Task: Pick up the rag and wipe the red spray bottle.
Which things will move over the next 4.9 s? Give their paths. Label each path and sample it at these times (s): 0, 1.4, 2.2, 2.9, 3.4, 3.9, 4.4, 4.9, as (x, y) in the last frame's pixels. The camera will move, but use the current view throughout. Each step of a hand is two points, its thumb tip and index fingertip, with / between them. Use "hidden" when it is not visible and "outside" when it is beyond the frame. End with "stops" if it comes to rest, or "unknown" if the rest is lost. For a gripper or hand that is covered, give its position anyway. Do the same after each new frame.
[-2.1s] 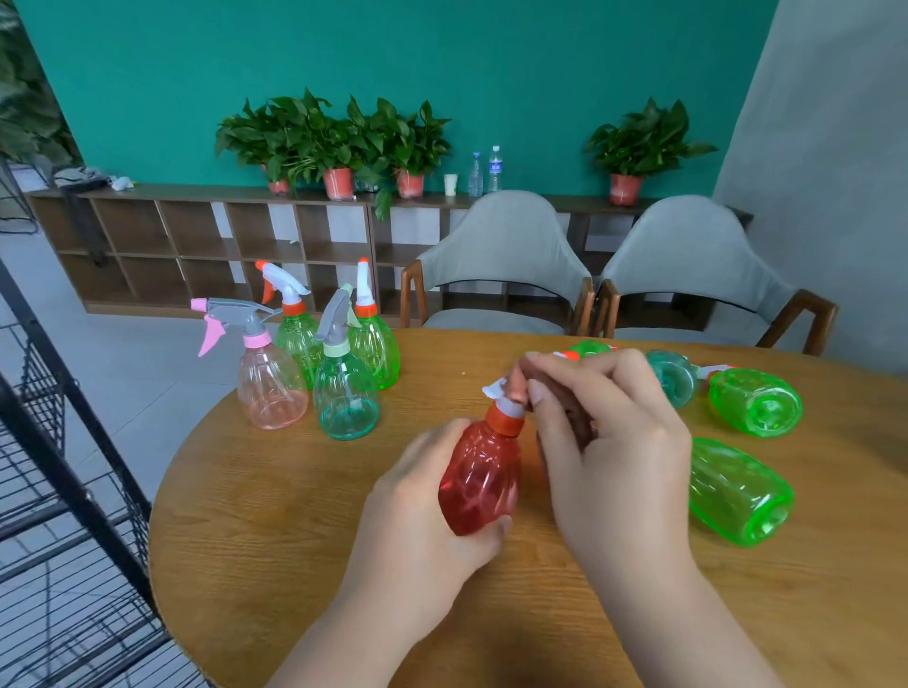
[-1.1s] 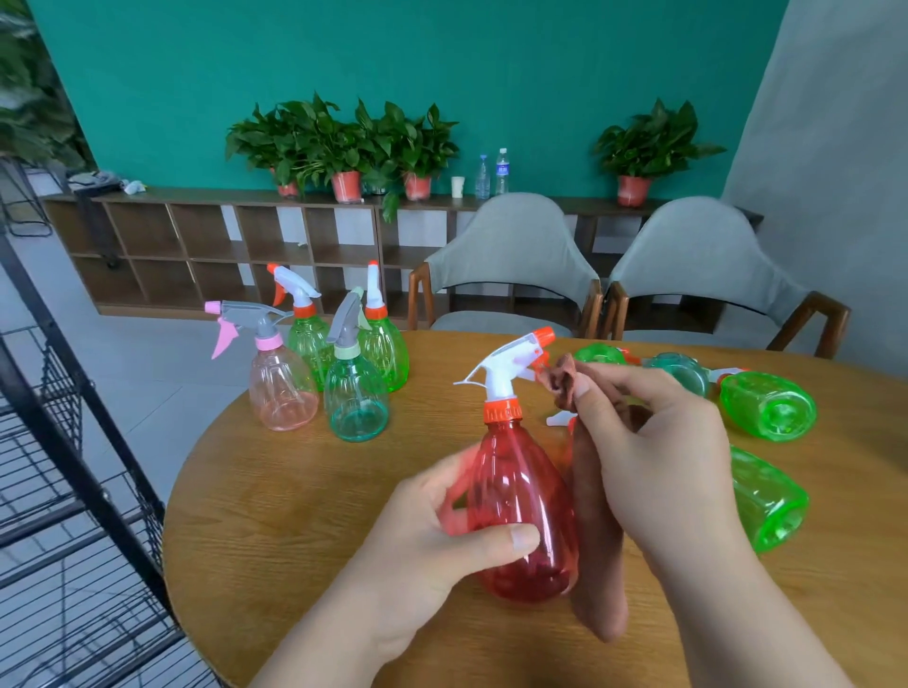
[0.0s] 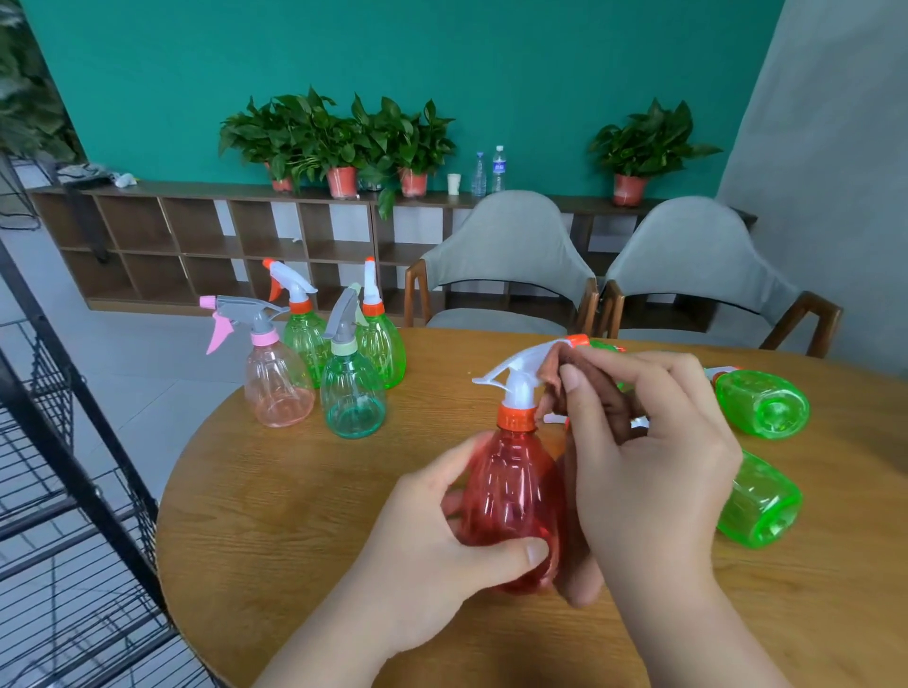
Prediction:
dark red spray bottle: (512, 489) (497, 492) (513, 499) (511, 487) (495, 490) (483, 467) (432, 422) (312, 417)
brown rag: (575, 496) (601, 499) (589, 466) (571, 467) (560, 490) (549, 476) (537, 535) (527, 536)
left hand: (534, 555)/(507, 435) (488, 516)/(515, 464) (510, 525)/(524, 469) (527, 519)/(520, 455) (515, 531)/(504, 451) (512, 515)/(479, 418) (467, 456)/(431, 390) (357, 436)/(284, 387)
right hand: (581, 376)/(584, 359) (623, 375)/(611, 369) (576, 381)/(541, 382) (559, 403)/(563, 386) (555, 406)/(556, 387) (542, 404)/(543, 382) (506, 449)/(499, 430) (495, 452)/(489, 434)

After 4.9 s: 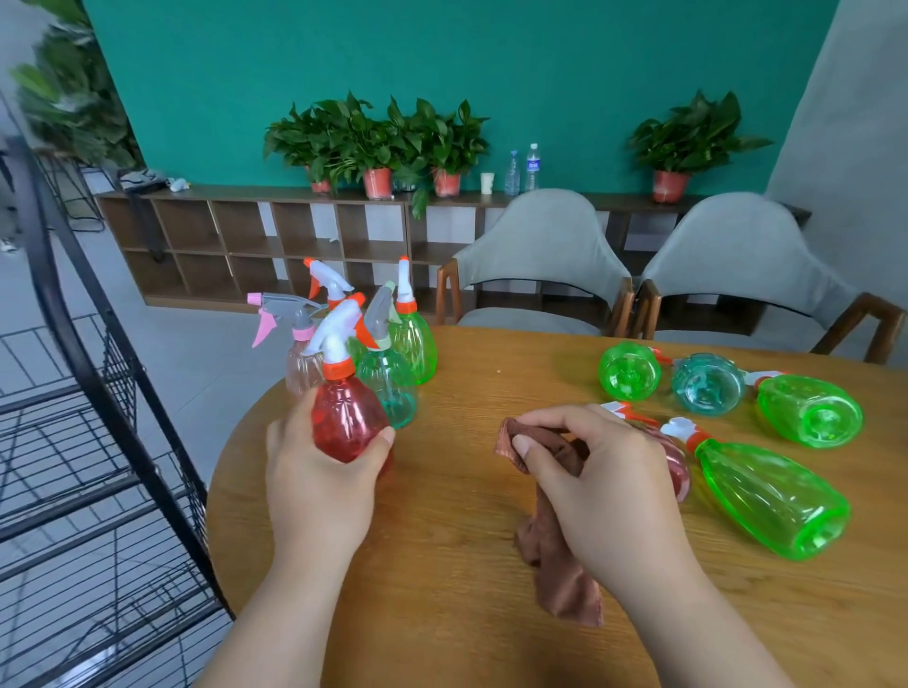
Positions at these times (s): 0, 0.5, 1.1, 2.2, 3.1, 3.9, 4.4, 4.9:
dark red spray bottle: (348, 409) (299, 415) (299, 412) (303, 418) stops
light red spray bottle: (670, 465) (670, 465) (670, 465) (656, 462) (618, 425) (614, 400) (574, 384) (591, 387)
brown rag: (553, 532) (514, 534) (529, 532) (718, 550) (674, 535) (691, 470) (613, 490) (640, 480)
left hand: (389, 429)/(322, 379) (332, 433)/(267, 391) (364, 421)/(294, 404) (637, 460)/(591, 433) (573, 410)/(598, 436) (574, 423)/(579, 397) (550, 420)/(558, 399) (569, 425)/(570, 390)
right hand: (523, 448)/(517, 430) (482, 447)/(475, 428) (498, 433)/(494, 415) (747, 439)/(734, 429) (679, 436)/(667, 437) (708, 377)/(717, 357) (592, 448)/(595, 423) (616, 426)/(622, 402)

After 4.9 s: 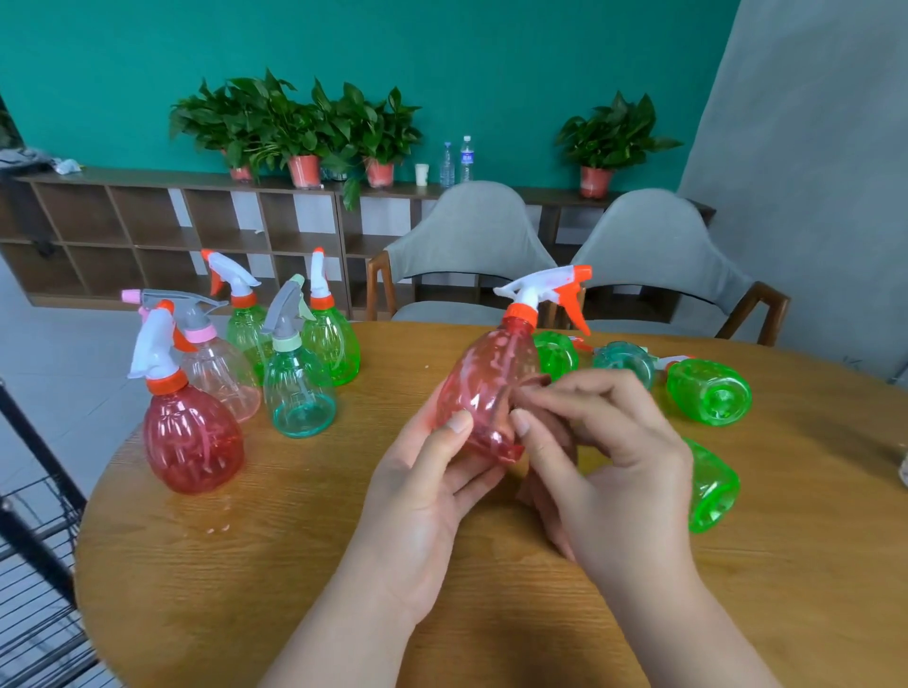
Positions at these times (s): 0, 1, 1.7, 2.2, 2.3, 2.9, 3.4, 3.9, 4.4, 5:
light red spray bottle: (492, 383) (502, 392) (491, 389) (495, 395) (487, 395) (485, 392) (526, 405) (527, 408) (528, 406) (496, 396)
brown rag: (546, 475) (550, 477) (531, 470) (548, 455) (529, 490) (528, 488) (592, 448) (619, 504) (584, 468) (527, 509)
left hand: (478, 422)/(483, 385) (502, 465)/(479, 398) (496, 456)/(467, 380) (501, 475)/(464, 383) (494, 471)/(459, 381) (491, 466)/(453, 378) (519, 488)/(485, 386) (520, 485)/(483, 386) (520, 484)/(484, 389) (505, 472)/(464, 387)
right hand: (524, 421)/(529, 396) (551, 406)/(553, 377) (533, 419)/(532, 397) (518, 428)/(518, 398) (501, 447)/(498, 418) (513, 426)/(514, 395) (631, 364)/(638, 355) (672, 344)/(675, 370) (639, 346)/(643, 379) (505, 443)/(499, 402)

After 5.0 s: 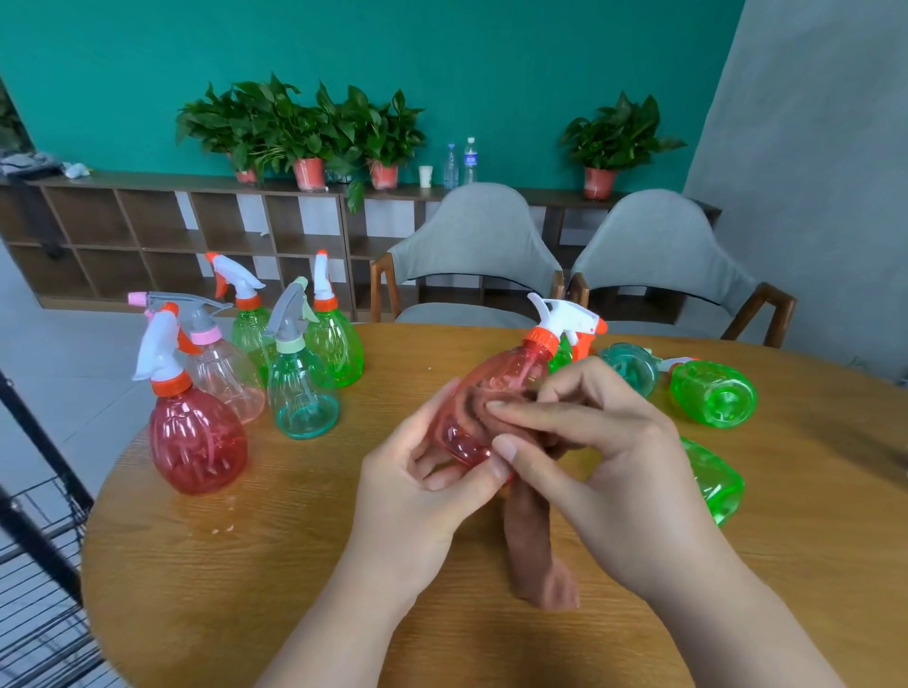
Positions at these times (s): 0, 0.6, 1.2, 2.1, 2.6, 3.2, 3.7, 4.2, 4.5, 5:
light red spray bottle: (497, 397) (501, 401) (491, 405) (492, 395) (519, 413) (519, 422) (483, 402) (487, 403) (511, 422) (485, 412)
brown rag: (528, 511) (530, 509) (525, 512) (531, 473) (578, 454) (576, 477) (532, 507) (529, 508) (562, 489) (529, 512)
left hand: (506, 473)/(466, 388) (512, 483)/(472, 394) (497, 461)/(463, 404) (519, 460)/(472, 390) (541, 497)/(480, 383) (548, 500)/(503, 401) (501, 449)/(463, 380) (513, 456)/(476, 398) (532, 490)/(489, 401) (510, 464)/(458, 384)
right hand: (506, 444)/(500, 403) (512, 451)/(500, 427) (509, 450)/(489, 428) (526, 426)/(516, 396) (581, 388)/(574, 358) (578, 390)/(579, 359) (511, 437)/(509, 406) (509, 440)/(507, 409) (570, 403)/(571, 371) (508, 443)/(504, 416)

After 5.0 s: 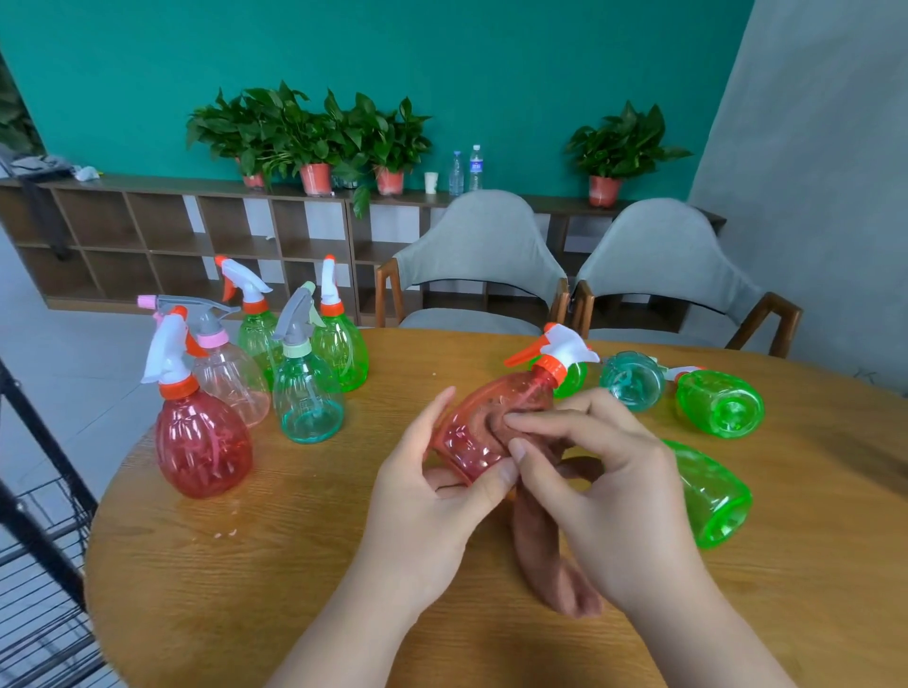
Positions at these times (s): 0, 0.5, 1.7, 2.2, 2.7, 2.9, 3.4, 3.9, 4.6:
light red spray bottle: (492, 420) (495, 423) (494, 435) (483, 408) (487, 403) (484, 404) (494, 417) (500, 418) (507, 436)
brown rag: (536, 522) (545, 524) (545, 524) (517, 508) (535, 491) (533, 492) (554, 461) (550, 463) (548, 528)
left hand: (517, 472)/(465, 391) (526, 484)/(465, 394) (532, 496)/(480, 392) (511, 472)/(456, 383) (504, 457)/(450, 386) (505, 468)/(484, 404) (525, 491)/(488, 402) (525, 496)/(484, 404) (525, 510)/(483, 408)
right hand: (515, 452)/(512, 424) (528, 447)/(526, 407) (533, 438)/(528, 404) (511, 448)/(512, 404) (527, 447)/(516, 413) (528, 445)/(517, 413) (535, 438)/(517, 405) (528, 452)/(504, 421) (547, 419)/(538, 383)

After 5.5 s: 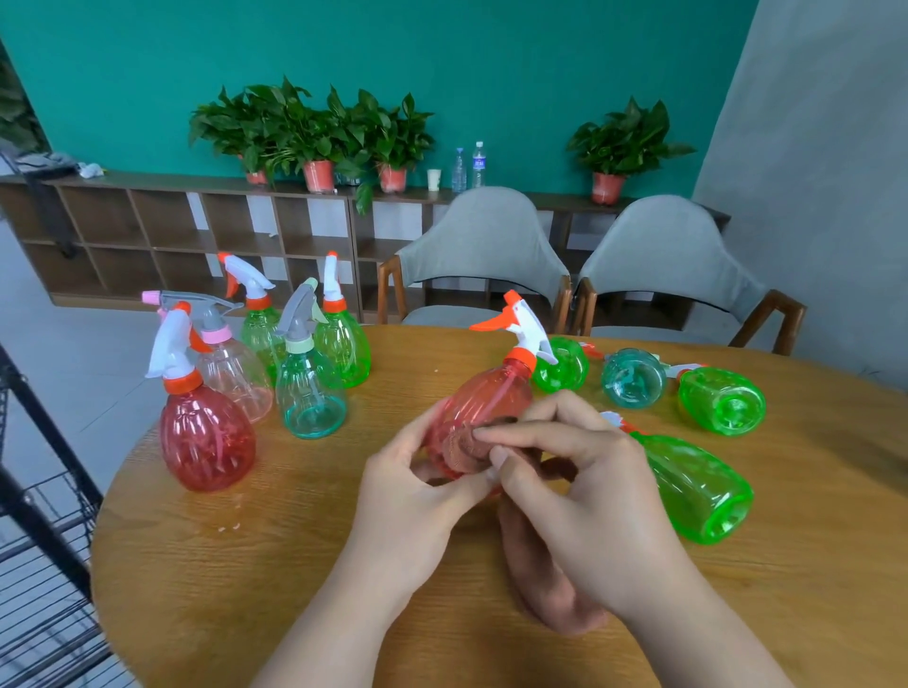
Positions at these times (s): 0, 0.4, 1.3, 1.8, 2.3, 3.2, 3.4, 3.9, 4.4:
light red spray bottle: (482, 411) (511, 428) (512, 430) (497, 420) (502, 411) (500, 408) (493, 407) (478, 405) (497, 418)
brown rag: (528, 539) (562, 511) (560, 508) (550, 515) (540, 524) (533, 496) (527, 488) (527, 455) (543, 502)
left hand: (510, 469)/(472, 403) (530, 496)/(482, 397) (510, 451)/(487, 399) (508, 476)/(483, 410) (516, 473)/(470, 393) (515, 475)/(471, 390) (503, 452)/(460, 387) (504, 465)/(470, 406) (531, 488)/(484, 397)
right hand: (497, 460)/(479, 437) (566, 405)/(555, 373) (566, 410)/(554, 377) (532, 426)/(525, 390) (515, 434)/(508, 402) (554, 420)/(539, 383) (546, 422)/(531, 383) (506, 436)/(501, 400) (541, 423)/(531, 391)

